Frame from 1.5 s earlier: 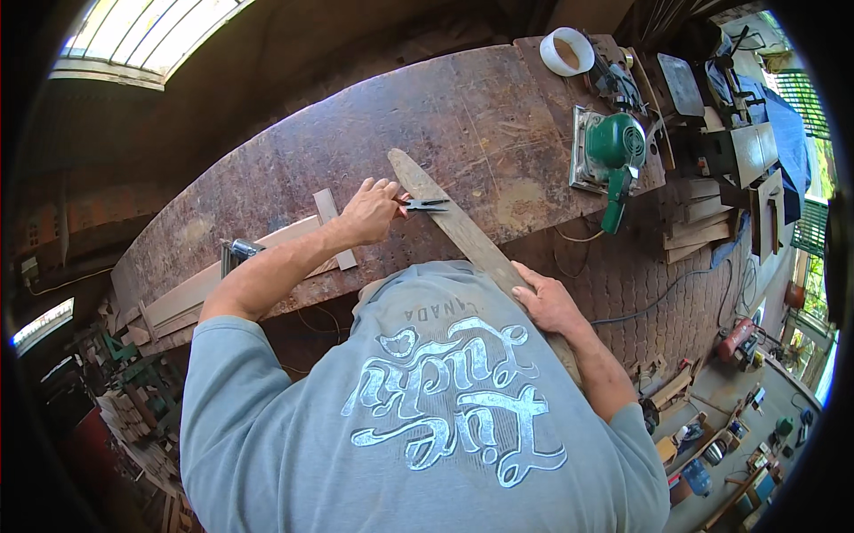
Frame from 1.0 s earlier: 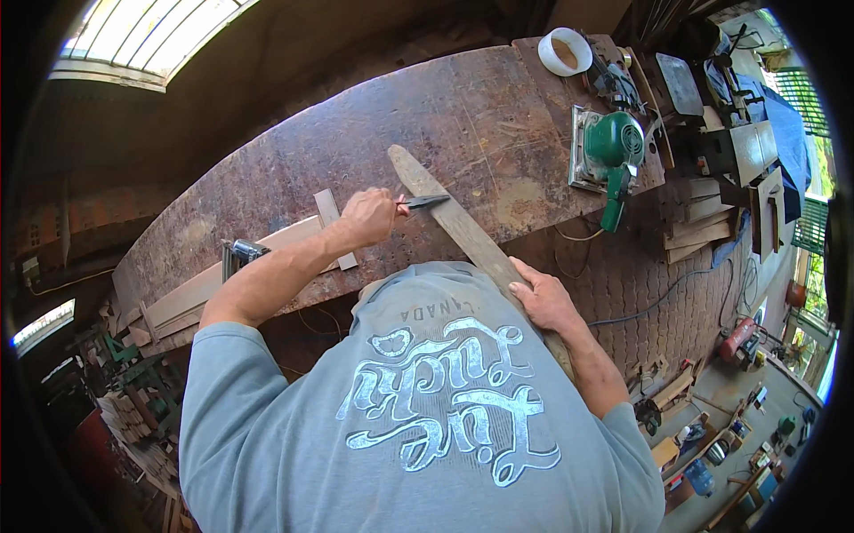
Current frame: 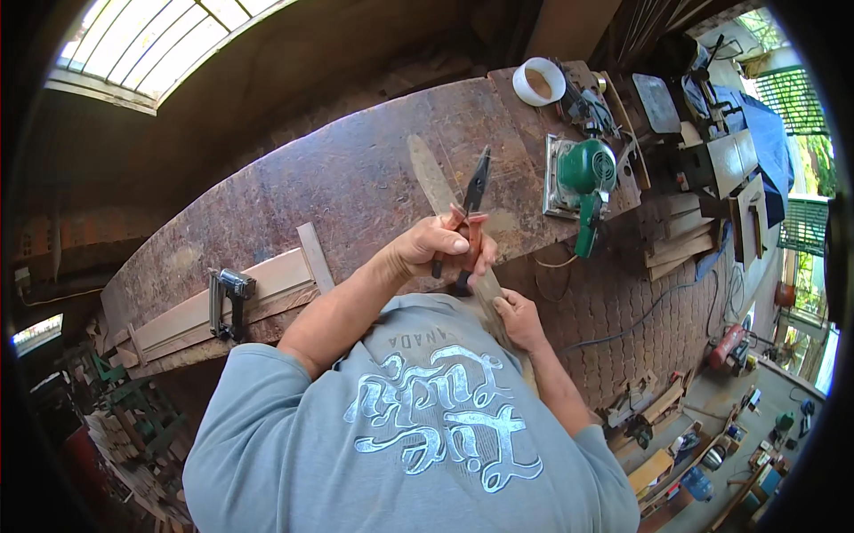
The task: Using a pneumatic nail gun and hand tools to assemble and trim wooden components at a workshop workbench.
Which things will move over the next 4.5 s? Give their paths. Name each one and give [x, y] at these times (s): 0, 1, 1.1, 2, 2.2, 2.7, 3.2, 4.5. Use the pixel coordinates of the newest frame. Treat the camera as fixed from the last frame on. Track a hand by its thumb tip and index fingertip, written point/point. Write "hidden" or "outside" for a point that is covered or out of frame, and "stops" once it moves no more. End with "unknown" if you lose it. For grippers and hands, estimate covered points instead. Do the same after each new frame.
orange-handled pliers: [470, 211] [430, 244] stops
weathered wooden strip with tapered end: [478, 270] [236, 199] [226, 226] [191, 275] [202, 268] [201, 287] [197, 283] [198, 290]
pneumatic nail gun: [229, 301] [229, 301] [229, 301] [240, 300] [230, 342] [237, 393] [219, 377] [213, 378]
left hand: [459, 240]/[479, 234] [246, 297]/[236, 289] [222, 310]/[212, 301] [250, 311]/[251, 303] [232, 355]/[225, 341] [242, 399]/[239, 397] [223, 389]/[220, 381] [218, 386]/[215, 381]
right hand: [499, 298]/[494, 287] [244, 261]/[245, 257] [249, 287]/[247, 280] [227, 239]/[218, 228] [227, 240]/[214, 230] [234, 276]/[220, 263] [232, 277]/[217, 261] [207, 291]/[198, 282]

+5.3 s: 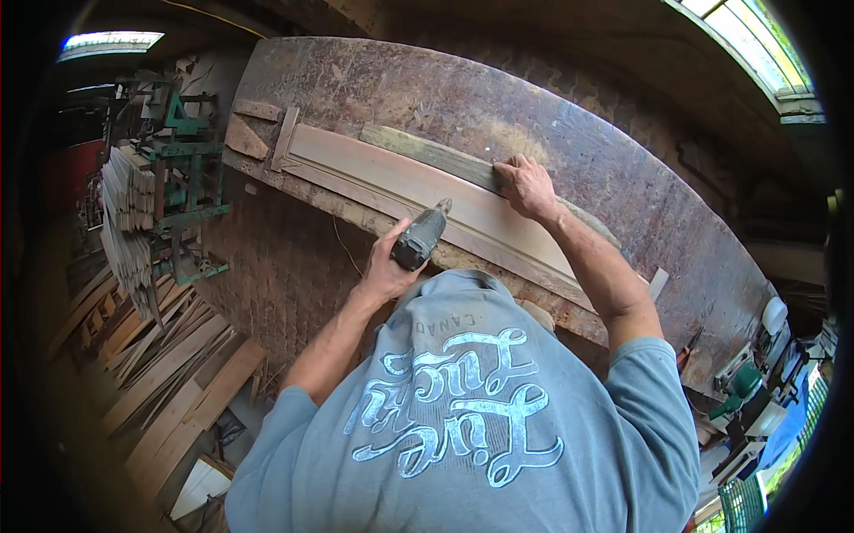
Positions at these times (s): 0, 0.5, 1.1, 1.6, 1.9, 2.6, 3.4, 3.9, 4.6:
weathered wooden strip with tapered end: [491, 179] [491, 179] [491, 180] [491, 180] [496, 182] [492, 180] [513, 191] stops
pneumatic nail gun: [419, 239] [437, 194] [435, 197] [428, 195] [377, 169] [352, 167] [551, 241] stops
left hand: [427, 253]/[413, 230] [450, 201]/[445, 209] [446, 204]/[444, 208] [437, 202]/[438, 203] [389, 172]/[391, 175] [362, 166]/[366, 169] [556, 256]/[550, 252] stops
right hand: [508, 189]/[497, 168] [504, 190]/[498, 171] [504, 191]/[497, 172] [503, 191]/[496, 172] [505, 191]/[498, 171] [509, 193]/[503, 171] [602, 233]/[602, 229] stops

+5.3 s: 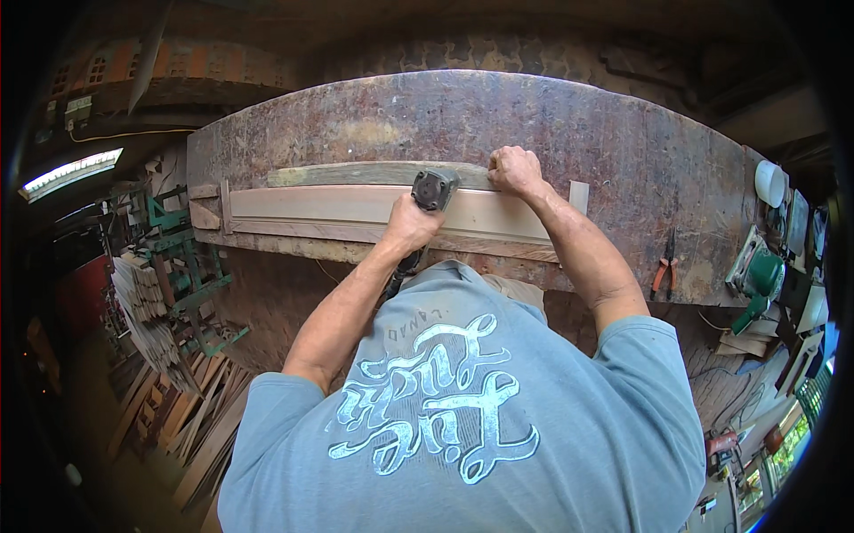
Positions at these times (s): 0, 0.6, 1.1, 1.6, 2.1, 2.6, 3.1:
pneumatic nail gun: [428, 201] [381, 278] [487, 339] [568, 381] [619, 405] [653, 385] [565, 414]
left hand: [438, 214]/[434, 218] [385, 293]/[377, 287] [423, 315]/[420, 309] [449, 329]/[445, 324] [474, 319]/[467, 312] [539, 299]/[526, 293] [599, 327]/[591, 314]
right hand: [496, 174]/[494, 173] [506, 226]/[510, 212] [514, 399]/[518, 391] [535, 421]/[536, 417] [606, 415]/[605, 414] [640, 399]/[642, 389] [561, 416]/[556, 414]

